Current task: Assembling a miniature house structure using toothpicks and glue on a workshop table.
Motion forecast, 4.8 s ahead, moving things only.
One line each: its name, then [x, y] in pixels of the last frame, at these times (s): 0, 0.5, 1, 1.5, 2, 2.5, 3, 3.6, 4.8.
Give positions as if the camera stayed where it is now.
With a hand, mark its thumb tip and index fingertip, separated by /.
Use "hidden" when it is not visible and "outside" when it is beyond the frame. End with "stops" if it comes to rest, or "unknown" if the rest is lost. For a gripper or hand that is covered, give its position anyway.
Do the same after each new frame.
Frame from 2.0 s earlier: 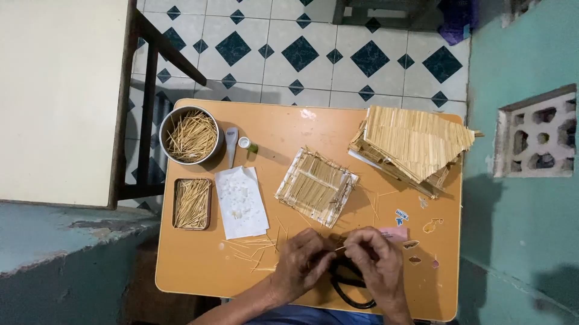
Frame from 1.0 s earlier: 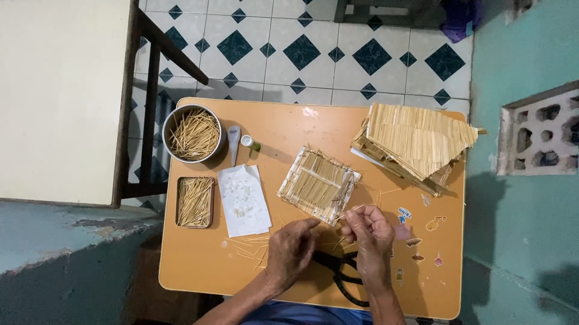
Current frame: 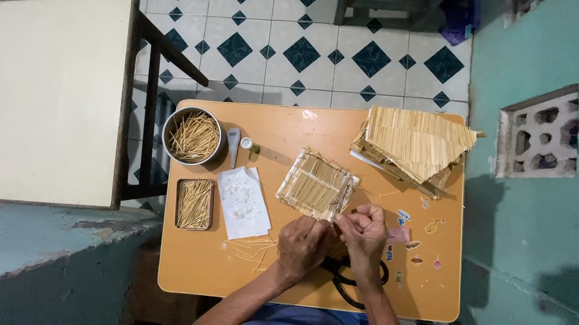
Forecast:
left hand: [331, 226]/[324, 230] [323, 226]/[320, 231] [320, 227]/[320, 230] [320, 226]/[319, 227] [322, 227]/[323, 229] [319, 228]/[320, 232] stops
right hand: [339, 216]/[357, 212] [336, 216]/[353, 212] [337, 216]/[355, 211] [337, 216]/[355, 212] [337, 216]/[353, 212] [335, 215]/[354, 212] [333, 216]/[352, 210] [342, 215]/[345, 209] [345, 207]/[345, 201]

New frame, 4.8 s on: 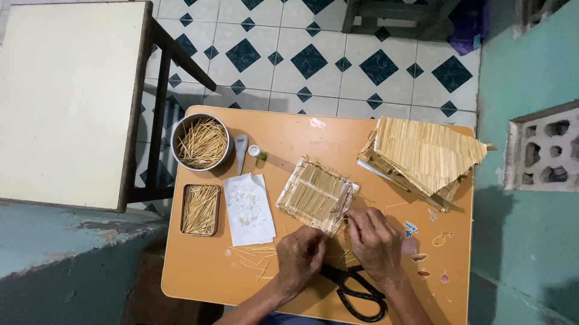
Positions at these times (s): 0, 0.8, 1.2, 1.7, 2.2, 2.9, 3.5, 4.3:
single toothpick: [345, 217] [370, 202] hidden hidden hidden [335, 256] hidden hidden
left hand: [322, 236]/[322, 238] [315, 237]/[311, 235] [315, 238]/[309, 239] [314, 238]/[309, 241] [307, 239]/[306, 235] [329, 255]/[327, 253] [333, 255]/[329, 250] [324, 239]/[320, 234]
right hand: [351, 217]/[351, 211] [378, 206]/[384, 201] [367, 185]/[376, 187] [368, 190]/[377, 194] [375, 205]/[384, 208] [351, 246]/[349, 255] [340, 246]/[340, 243] [341, 217]/[344, 227]

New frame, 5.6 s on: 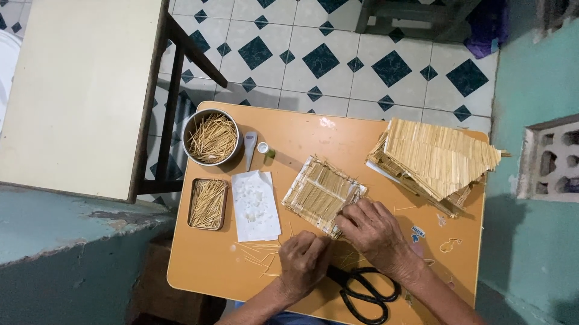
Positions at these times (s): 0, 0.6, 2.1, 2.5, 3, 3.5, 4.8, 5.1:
left hand: [329, 237]/[324, 246] [329, 242]/[326, 250] [328, 237]/[322, 251] [326, 236]/[322, 248] [325, 235]/[321, 248] [322, 235]/[321, 246] [314, 239]/[313, 236] [314, 237]/[314, 234]
right hand: [345, 215]/[343, 220] [347, 214]/[342, 221] [349, 217]/[345, 221] [349, 219]/[351, 224] [350, 227]/[349, 226] [350, 223]/[344, 219] [341, 246]/[347, 241] [344, 236]/[348, 241]

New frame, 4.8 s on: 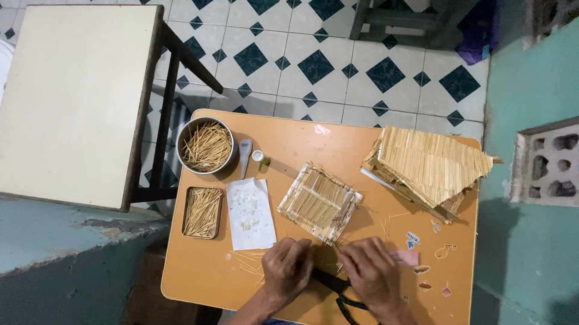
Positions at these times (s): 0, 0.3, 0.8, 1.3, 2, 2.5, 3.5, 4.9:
left hand: [310, 247]/[309, 244] [310, 245]/[311, 242] [320, 237]/[322, 238] [311, 233]/[315, 235] [304, 225]/[309, 228] [304, 226]/[312, 228] [305, 226]/[313, 230] [307, 235]/[304, 244]
right hand: [338, 254]/[344, 248] [341, 243]/[344, 249] [352, 252]/[354, 247] [338, 221]/[348, 206] [339, 222]/[345, 216] [337, 223]/[343, 224] [339, 225]/[343, 225] [370, 235]/[370, 228]

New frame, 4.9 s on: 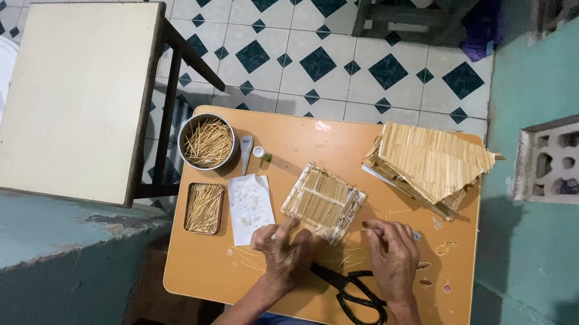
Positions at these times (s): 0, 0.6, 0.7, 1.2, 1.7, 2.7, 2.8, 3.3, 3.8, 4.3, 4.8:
single toothpick: hidden [347, 253] [357, 245] [344, 207] [347, 230] [351, 237] [353, 238] [349, 230] [349, 229] [345, 228] [342, 231]
left hand: [306, 231]/[304, 240] [329, 255]/[322, 246] [321, 235]/[304, 211] [298, 187]/[297, 164] [311, 201]/[309, 179] [313, 204]/[311, 176] [313, 204]/[307, 173] [316, 207]/[304, 175] [309, 204]/[301, 176] [311, 203]/[302, 176] [309, 215]/[308, 190]
right hand: [370, 231]/[371, 224] [350, 253]/[342, 252] [365, 245]/[358, 246] [345, 211]/[341, 209] [354, 228]/[346, 226] [355, 235]/[350, 233] [357, 237]/[351, 232] [354, 229]/[345, 226] [353, 228]/[344, 226] [351, 225]/[340, 224] [349, 227]/[341, 230]

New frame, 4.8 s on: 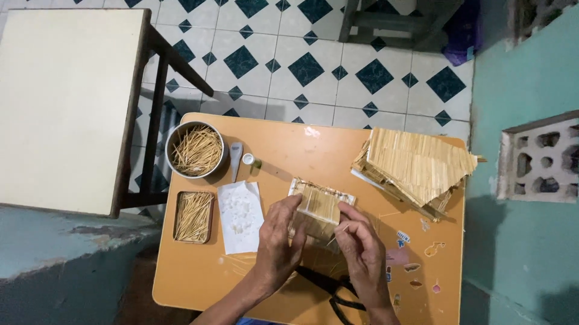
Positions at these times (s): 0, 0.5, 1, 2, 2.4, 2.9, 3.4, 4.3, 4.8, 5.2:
single toothpick: [334, 237] [334, 237] [334, 240] [347, 228] stops
left hand: [301, 222]/[299, 197] [304, 218]/[299, 196] [299, 221]/[294, 201] [328, 269]/[332, 259] stops
right hand: [341, 233]/[333, 236] [340, 236]/[334, 235] [340, 235]/[335, 234] [352, 224]/[354, 221] [352, 225]/[353, 215] [352, 223]/[353, 215] [351, 223]/[357, 213] [351, 225]/[361, 225] stops

